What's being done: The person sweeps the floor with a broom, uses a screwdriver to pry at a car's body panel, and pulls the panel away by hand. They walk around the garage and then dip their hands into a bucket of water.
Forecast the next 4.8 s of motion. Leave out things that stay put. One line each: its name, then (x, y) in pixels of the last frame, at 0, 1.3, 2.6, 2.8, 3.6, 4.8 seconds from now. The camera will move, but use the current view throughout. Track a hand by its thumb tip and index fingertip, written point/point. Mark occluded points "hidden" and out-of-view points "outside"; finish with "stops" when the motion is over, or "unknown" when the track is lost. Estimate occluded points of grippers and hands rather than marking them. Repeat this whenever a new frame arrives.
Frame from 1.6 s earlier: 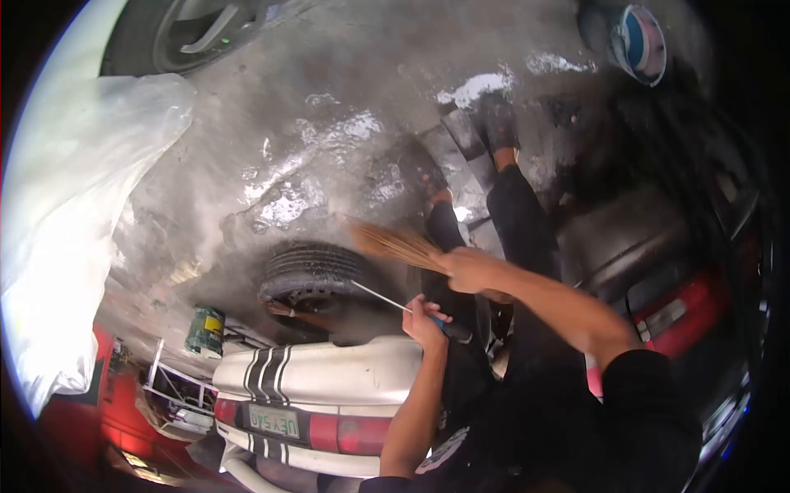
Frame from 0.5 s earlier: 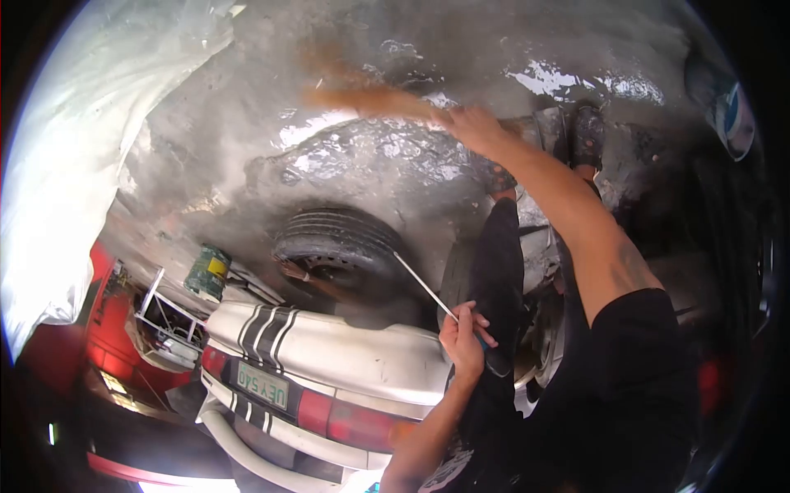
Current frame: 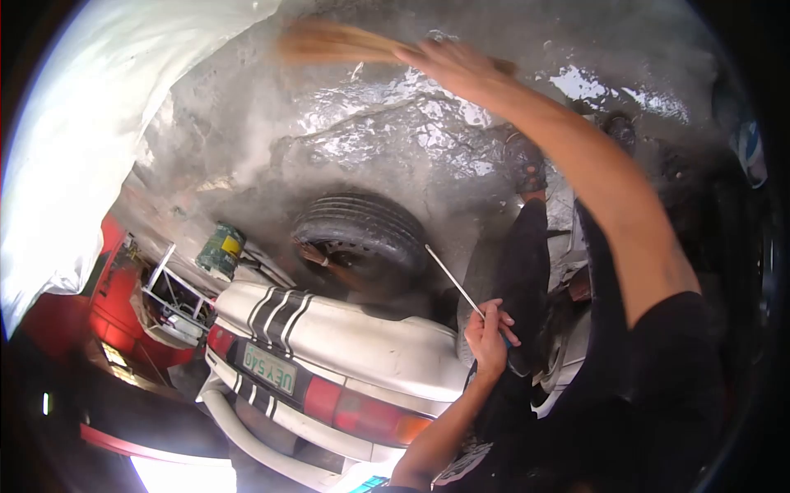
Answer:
long stick broom: (377, 49) (481, 172) (671, 133) (572, 139) (512, 261) (411, 148)
blue and black handled screwdriver: (476, 311) (490, 310) (504, 316) (503, 314) (502, 314) (481, 308)
left hand: (491, 302)/(500, 299) (504, 302)/(512, 299) (521, 308)/(526, 306) (520, 307)/(524, 305) (517, 309)/(523, 305) (495, 304)/(506, 300)
right hand: (432, 58)/(403, 45) (543, 172)/(524, 160) (669, 226)/(674, 191) (566, 213)/(570, 184) (540, 299)/(535, 265) (455, 159)/(467, 150)

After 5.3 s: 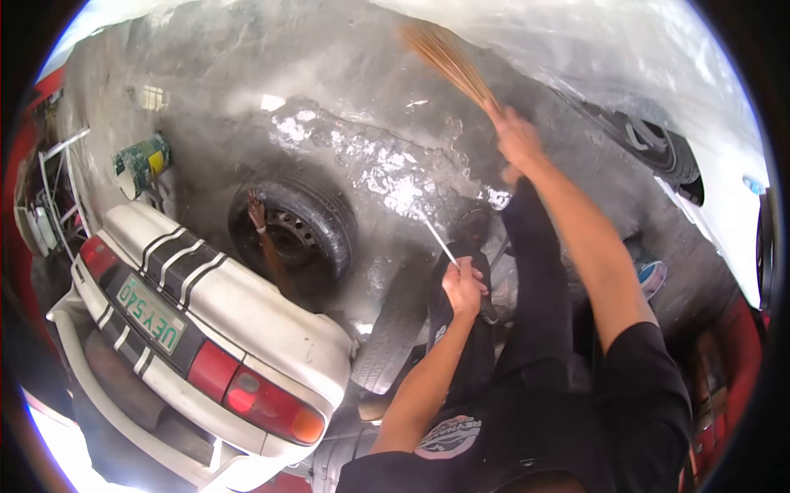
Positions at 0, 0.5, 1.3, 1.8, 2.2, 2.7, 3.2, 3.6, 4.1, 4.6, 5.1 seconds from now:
long stick broom: (472, 84) (434, 163) (312, 99) (267, 150) (262, 104) (216, 106) (268, 113) (333, 162) (415, 107) (371, 245) (253, 318)
blue and black handled screwdriver: (453, 261) (397, 226) (317, 244) (305, 242) (297, 251) (296, 254) (298, 254) (335, 259) (431, 319) (478, 320) (470, 351)
left hand: (466, 256)/(472, 257) (410, 212)/(419, 211) (324, 236)/(334, 234) (309, 233)/(318, 229) (300, 243)/(308, 237) (297, 247)/(304, 241) (302, 247)/(308, 241) (342, 246)/(349, 241) (432, 304)/(441, 296) (470, 309)/(476, 302) (455, 345)/(461, 335)
right hand: (503, 126)/(492, 99) (488, 166)/(465, 153) (375, 112)/(334, 98) (294, 146)/(270, 143) (290, 112)/(279, 109) (263, 106)/(245, 97) (327, 122)/(294, 115) (355, 189)/(340, 169) (450, 146)/(443, 118) (438, 255)/(405, 235) (301, 292)/(271, 287)

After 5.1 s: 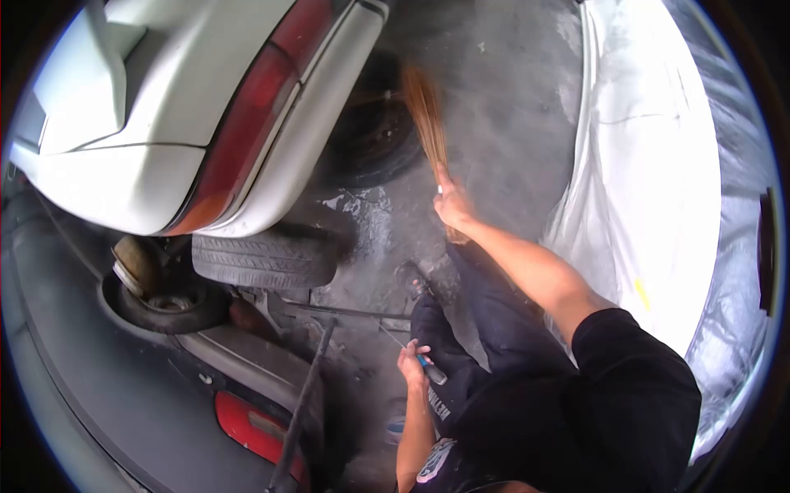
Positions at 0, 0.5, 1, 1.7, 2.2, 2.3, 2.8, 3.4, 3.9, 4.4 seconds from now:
long stick broom: (434, 145) (379, 135) (335, 212) hidden hidden hidden hidden hidden hidden hidden
blue and black handled screwdriver: (412, 352) (445, 351) (431, 342) (482, 382) (480, 360) (483, 387) (477, 396) (489, 398) (502, 380) (500, 380)
left hand: (410, 339)/(416, 338) (429, 338)/(436, 334) (432, 334)/(438, 321) (523, 379)/(521, 378) (525, 373)/(524, 362) (515, 388)/(510, 376) (482, 387)/(476, 380) (487, 375)/(490, 375) (498, 364)/(503, 364) (496, 365)/(502, 366)
right hand: (440, 194)/(442, 160) (439, 134)/(405, 136) (473, 336)/(441, 327) (491, 382)/(478, 380) (485, 366)/(478, 360) (498, 392)/(491, 383) (483, 397)/(481, 392) (492, 411)/(494, 409) (503, 397)/(503, 399) (502, 397)/(502, 401)

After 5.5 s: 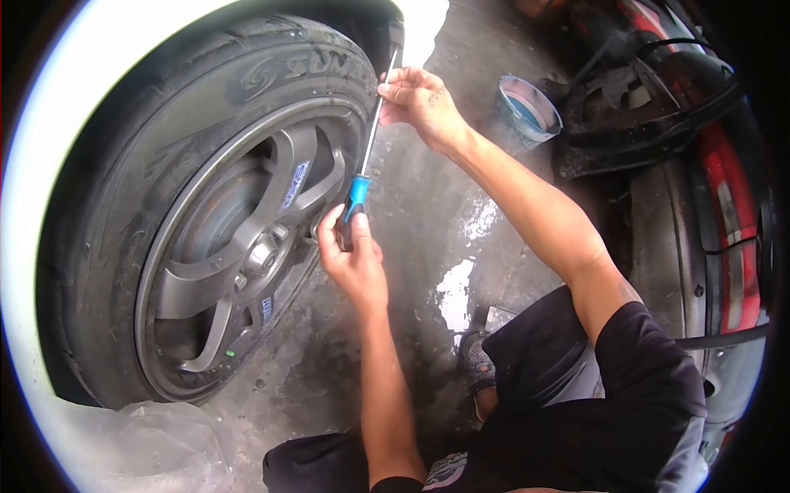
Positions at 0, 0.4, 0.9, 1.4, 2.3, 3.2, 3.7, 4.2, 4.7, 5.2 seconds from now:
left hand: (359, 209)/(344, 197) (352, 211)/(353, 206) (342, 215)/(351, 216) (351, 219)/(362, 214) (326, 218)/(344, 216) (339, 220)/(358, 213) (339, 226)/(347, 219) (359, 229)/(337, 220) (352, 230)/(345, 221) (351, 233)/(334, 222)
right hand: (383, 85)/(385, 79) (381, 80)/(385, 79) (381, 73)/(385, 78) (382, 72)/(390, 80) (382, 62)/(387, 70) (387, 55)/(390, 65) (387, 57)/(384, 66) (381, 57)/(393, 70) (384, 58)/(386, 67) (387, 57)/(387, 63)

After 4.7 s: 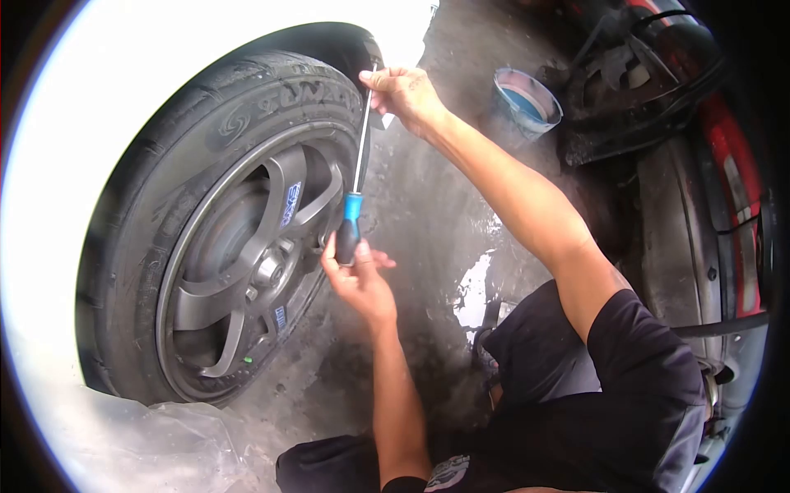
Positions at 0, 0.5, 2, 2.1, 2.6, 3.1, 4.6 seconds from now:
blue and black handled screwdriver: (358, 166) (360, 168) (359, 167) (358, 165) (359, 163) (364, 195) (369, 191)
left hand: (347, 241)/(342, 232) (346, 244)/(333, 234) (345, 240)/(342, 231) (328, 243)/(345, 236) (337, 236)/(337, 229) (335, 256)/(359, 255) (343, 264)/(340, 254)
right hand: (363, 73)/(367, 81) (366, 71)/(368, 77) (373, 60)/(371, 64) (374, 62)/(370, 64) (376, 62)/(367, 62) (359, 77)/(358, 77) (378, 113)/(390, 115)

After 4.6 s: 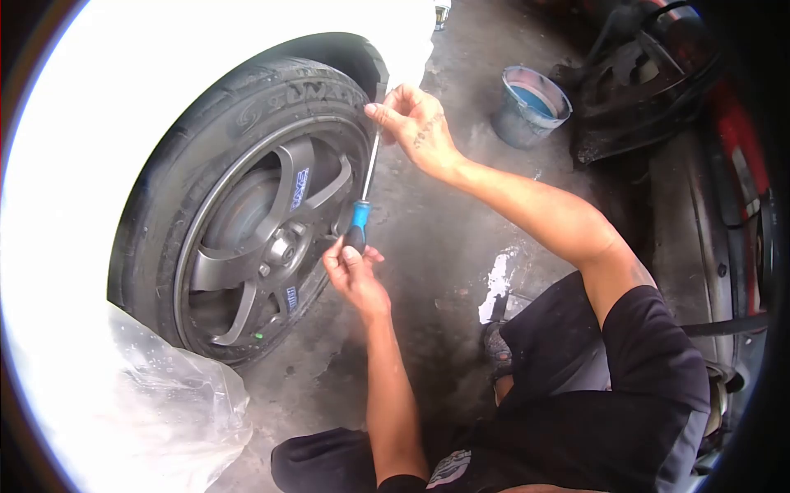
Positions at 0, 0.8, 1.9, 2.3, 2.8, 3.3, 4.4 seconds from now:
blue and black handled screwdriver: (369, 176) (355, 153) (352, 154) (354, 153) (346, 153) stops
left hand: (346, 243)/(345, 235) (353, 219)/(338, 213) (358, 218)/(335, 215) (362, 218)/(338, 214) (347, 218)/(328, 211) (321, 219)/(332, 213) (316, 215)/(319, 203)
right hand: (373, 108)/(386, 109) (357, 86)/(358, 69) (359, 86)/(357, 70) (360, 84)/(357, 70) (353, 82)/(352, 74) (352, 77)/(357, 74) (349, 66)/(357, 71)

